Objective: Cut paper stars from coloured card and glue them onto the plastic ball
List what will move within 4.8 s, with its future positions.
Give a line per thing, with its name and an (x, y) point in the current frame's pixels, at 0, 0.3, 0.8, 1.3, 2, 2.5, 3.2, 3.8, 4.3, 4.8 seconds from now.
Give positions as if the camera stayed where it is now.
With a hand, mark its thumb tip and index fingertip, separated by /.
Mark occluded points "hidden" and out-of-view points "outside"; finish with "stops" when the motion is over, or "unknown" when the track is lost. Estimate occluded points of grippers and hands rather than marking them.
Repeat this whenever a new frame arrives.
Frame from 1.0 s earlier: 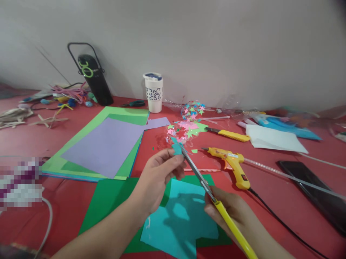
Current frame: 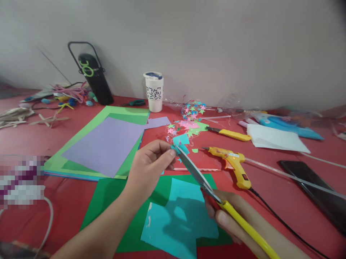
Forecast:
small teal card scrap: (182, 140) (183, 140) (183, 142) (183, 142) (183, 142) (180, 141) (183, 147) stops
right hand: (215, 209)/(221, 220) (215, 209)/(223, 222) (215, 204)/(223, 220) (212, 202)/(223, 217) (210, 202)/(224, 218) (211, 205)/(222, 215) stops

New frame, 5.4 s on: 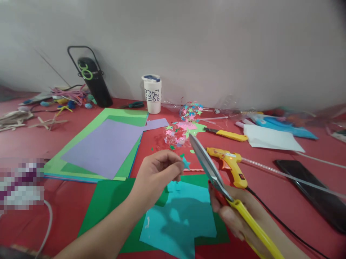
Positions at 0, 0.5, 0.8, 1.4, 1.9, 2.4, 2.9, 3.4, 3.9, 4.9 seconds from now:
scissors with yellow and red handles: (220, 186) (220, 165) (220, 174) (190, 187) (182, 194) (182, 192) stops
yellow hot glue gun: (229, 159) (229, 159) (229, 159) (229, 159) (229, 159) (229, 159) (220, 154) (225, 148) (234, 149) (229, 162)
small teal paper star: (185, 163) (208, 195) (207, 192) (153, 145) (164, 149) (180, 161) (184, 160) (189, 158) (186, 154) (187, 157)
left hand: (185, 164)/(183, 168) (210, 194)/(207, 197) (212, 196)/(205, 193) (153, 141)/(150, 147) (164, 145)/(160, 151) (181, 156)/(177, 161) (188, 157)/(182, 161) (192, 155)/(187, 155) (190, 154)/(184, 154) (185, 156)/(186, 156)
right hand: (215, 203)/(222, 213) (210, 188)/(221, 206) (208, 193)/(213, 196) (208, 201)/(200, 190) (198, 207)/(194, 189) (191, 159)/(188, 160) (219, 154)/(220, 160) (228, 150)/(229, 155) (224, 153)/(221, 164) unknown

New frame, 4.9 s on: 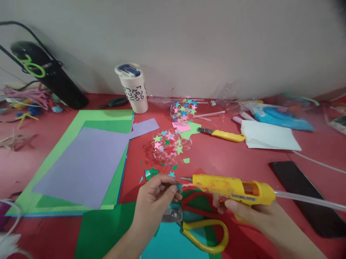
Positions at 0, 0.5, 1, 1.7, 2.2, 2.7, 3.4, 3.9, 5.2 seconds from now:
yellow hot glue gun: (226, 184) (223, 193) (222, 193) (220, 191) (220, 191) (219, 191) (213, 168) (211, 172) (211, 172)
small teal paper star: (179, 187) (172, 181) (172, 181) (172, 180) (171, 181) (175, 183) (182, 187) (191, 194) (183, 163)
left hand: (177, 186)/(177, 185) (169, 180)/(167, 179) (170, 181)/(167, 178) (169, 182)/(167, 180) (168, 182)/(168, 180) (172, 186)/(173, 186) (179, 183)/(180, 180) (189, 191)/(190, 189) (185, 179)/(179, 159)

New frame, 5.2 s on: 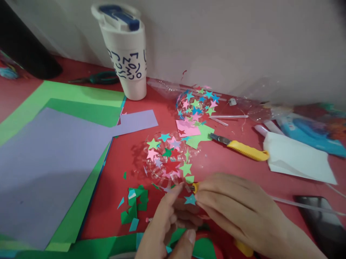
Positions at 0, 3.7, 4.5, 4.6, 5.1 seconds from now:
small teal paper star: (190, 199) (185, 192) (199, 178) (201, 178) (198, 162)
right hand: (208, 201)/(204, 215) (191, 188)/(191, 195) (211, 181)/(204, 187) (214, 181)/(206, 185) (195, 161)/(191, 149)

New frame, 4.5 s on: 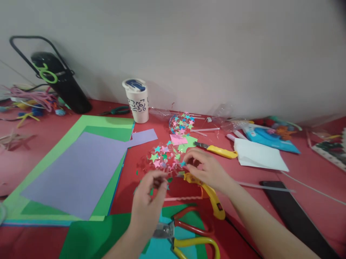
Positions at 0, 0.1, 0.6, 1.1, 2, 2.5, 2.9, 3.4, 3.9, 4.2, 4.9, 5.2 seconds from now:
clear plastic ball with paper stars: (166, 160) (166, 160) (168, 160) (171, 166) (166, 173) (168, 174) stops
small teal paper star: (183, 164) (184, 164) (185, 159) (195, 163) (189, 177) (184, 167) (175, 159) (178, 159) (174, 160) (176, 160) (181, 155) (188, 162)
left hand: (165, 182)/(166, 176) (156, 175)/(151, 166) (158, 169)/(158, 160) (171, 178)/(168, 165) (164, 190)/(156, 178) (166, 192)/(161, 187) (179, 200)/(177, 189) (187, 205)/(180, 191) (188, 207)/(178, 192) (189, 208)/(176, 196) (186, 201)/(180, 188) (182, 202)/(170, 182)
right hand: (190, 165)/(185, 167) (192, 165)/(187, 166) (182, 157)/(180, 151) (192, 162)/(191, 160) (198, 180)/(195, 176) (198, 187)/(198, 185) (192, 194)/(196, 194) (190, 195)/(197, 192) (191, 197)/(198, 196) (191, 195)/(197, 195) (194, 196)/(199, 195) (196, 194)/(199, 196)

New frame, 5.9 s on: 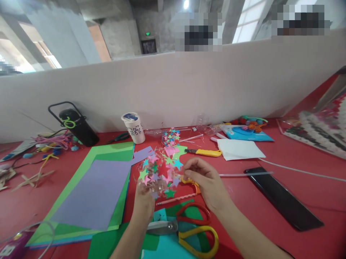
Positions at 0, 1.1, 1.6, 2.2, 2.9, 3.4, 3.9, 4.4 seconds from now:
clear plastic ball with paper stars: (161, 173) (162, 167) (162, 167) (160, 168) (159, 167) (157, 166) (157, 170) (158, 176)
small teal paper star: (178, 164) (169, 151) (170, 153) hidden hidden hidden hidden hidden
left hand: (158, 183)/(147, 180) (174, 179)/(170, 173) (171, 179)/(163, 172) (158, 178)/(149, 168) (161, 176)/(150, 163) (161, 172)/(147, 164) (157, 184)/(147, 167) (157, 190)/(146, 171)
right hand: (184, 171)/(185, 170) (181, 181)/(171, 176) (183, 179)/(178, 172) (195, 178)/(184, 175) (188, 170)/(181, 168) (176, 177)/(172, 174) (163, 168)/(163, 162) (180, 189)/(176, 189)

